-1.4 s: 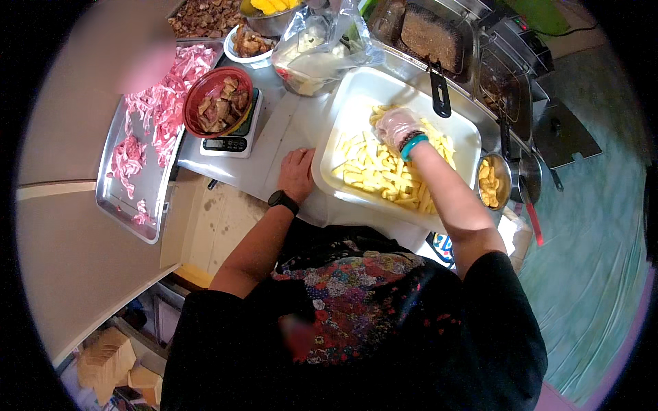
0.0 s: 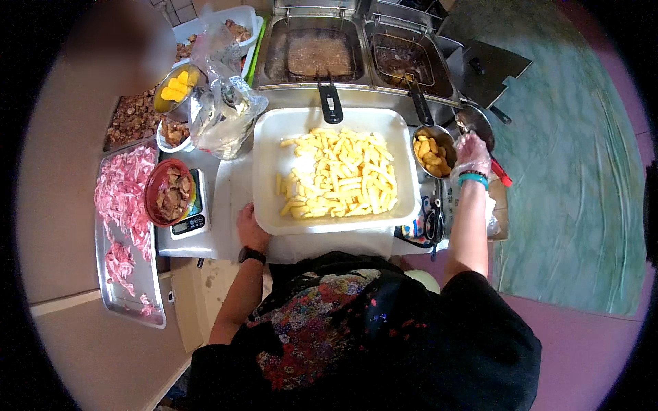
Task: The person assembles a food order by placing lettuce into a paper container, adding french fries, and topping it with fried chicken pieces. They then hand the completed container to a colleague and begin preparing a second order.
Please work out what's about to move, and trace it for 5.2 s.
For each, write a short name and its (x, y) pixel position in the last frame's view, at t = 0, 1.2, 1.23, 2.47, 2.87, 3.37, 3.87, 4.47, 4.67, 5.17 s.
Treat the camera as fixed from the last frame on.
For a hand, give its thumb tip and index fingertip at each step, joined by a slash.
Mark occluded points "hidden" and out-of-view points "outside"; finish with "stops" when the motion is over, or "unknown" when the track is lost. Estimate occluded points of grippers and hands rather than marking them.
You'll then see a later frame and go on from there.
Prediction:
left hand: (268, 215)/(262, 205) (266, 215)/(262, 204) (266, 215)/(262, 204) (273, 211)/(269, 203) (286, 225)/(266, 207) (252, 254)/(246, 243) (113, 401)/(111, 398) unknown
right hand: (477, 134)/(473, 135) (328, 108)/(316, 111) (328, 108)/(318, 111) (368, 76)/(357, 64) (277, 184)/(265, 141) (206, 186)/(197, 215) (133, 274)/(135, 281) (140, 288)/(145, 293) (144, 293)/(150, 297) (156, 295)/(160, 298)

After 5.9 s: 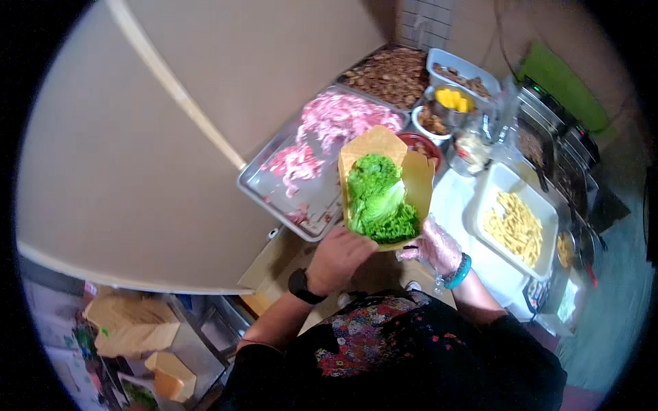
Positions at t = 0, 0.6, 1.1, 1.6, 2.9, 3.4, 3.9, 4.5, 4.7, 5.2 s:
brown paper container with lettuce: (385, 191) (503, 209) (513, 213) (522, 221) (503, 211) (503, 208) (498, 208) (501, 210) (497, 209) (492, 214)
metal tongs with red handles: (586, 261) (586, 261) (586, 261) (586, 261) (586, 261) (585, 265) (611, 262) (541, 160) (542, 157) (554, 167)
left hand: (360, 253)/(369, 245) (476, 236)/(467, 213) (474, 223)/(467, 217) (490, 224)/(484, 218) (460, 225)/(458, 219) (459, 217)/(457, 215) (457, 221)/(456, 220) (467, 217)/(462, 219) (463, 220)/(458, 222) (458, 226)/(456, 225)
right hand: (426, 219)/(409, 208) (498, 248)/(504, 227) (513, 244)/(516, 225) (522, 254)/(523, 237) (591, 233)/(592, 235) (584, 284)/(585, 289) (601, 294)/(607, 292) (549, 174)/(551, 173) (547, 173)/(548, 170) (572, 178)/(572, 176)

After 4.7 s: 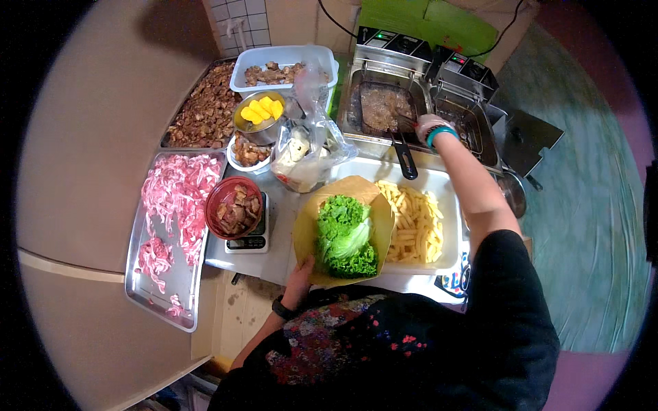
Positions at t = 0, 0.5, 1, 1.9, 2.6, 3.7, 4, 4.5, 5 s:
metal tongs with red handles: (405, 119) (423, 122) (404, 118) (398, 103) (409, 110) (408, 109) (399, 123) (389, 117) (406, 106)
right hand: (422, 133)/(423, 128) (458, 125)/(459, 121) (424, 130)/(430, 126) (433, 111)/(430, 104) (459, 117)/(455, 104) (458, 121)/(454, 110) (434, 128)/(432, 118) (416, 125)/(419, 123) (442, 117)/(449, 110)

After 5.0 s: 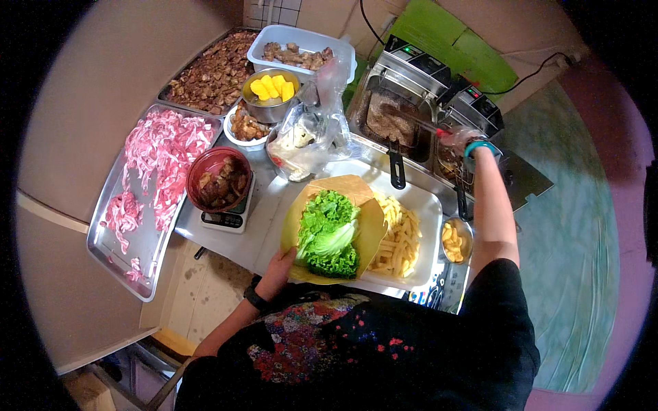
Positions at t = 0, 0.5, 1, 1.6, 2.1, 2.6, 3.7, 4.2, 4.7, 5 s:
metal tongs with red handles: (419, 122) (407, 122) (418, 128) (405, 142) (409, 141) (405, 143) (426, 143) (413, 121) (435, 135) (438, 144)
right hand: (444, 141)/(451, 137) (437, 139)/(438, 130) (439, 144)/(443, 142) (417, 167)/(423, 168) (421, 172)/(425, 172) (414, 172)/(425, 169) (449, 158)/(453, 150) (438, 146)/(440, 139) (456, 155)/(462, 143) (453, 167)/(460, 158)

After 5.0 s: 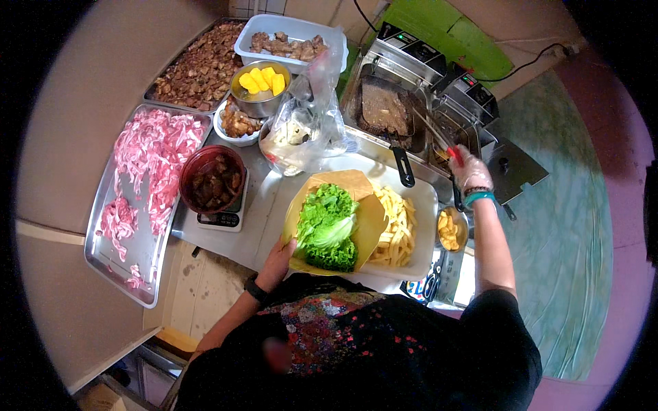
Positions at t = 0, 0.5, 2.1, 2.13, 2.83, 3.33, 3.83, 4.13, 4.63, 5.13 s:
brown paper container with lettuce: (333, 224) (325, 216) (320, 213) (319, 213) (318, 213) (318, 212) (315, 214) stops
metal tongs with red handles: (438, 136) (418, 148) (455, 154) (452, 154) (456, 169) (458, 170) (506, 209) (496, 245) (514, 241) (514, 241)
left hand: (295, 241)/(296, 234) (288, 239)/(289, 236) (287, 237)/(288, 226) (287, 238)/(287, 227) (281, 232)/(284, 231) (283, 231)/(286, 227) (281, 234)/(284, 231) (279, 232)/(283, 230) (273, 233)/(278, 230) (281, 236)/(282, 230)
right hand: (453, 159)/(460, 150) (424, 180)/(432, 175) (436, 189)/(441, 184) (436, 190)/(441, 185) (438, 194)/(443, 188) (439, 195)/(444, 187) (480, 252)/(484, 243) (486, 275)/(485, 280) (480, 209)/(487, 203) (388, 153)/(383, 156)

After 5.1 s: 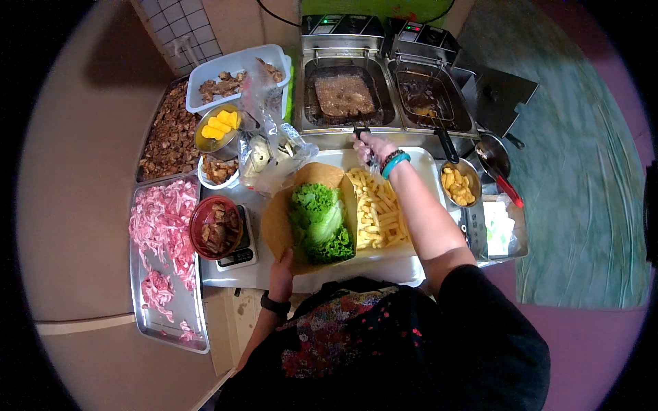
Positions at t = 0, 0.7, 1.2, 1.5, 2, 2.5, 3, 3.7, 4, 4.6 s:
right hand: (361, 135)/(357, 140) (368, 152)/(362, 152) (409, 164)/(397, 161) (406, 224)/(402, 213) (396, 231)/(401, 209) stops

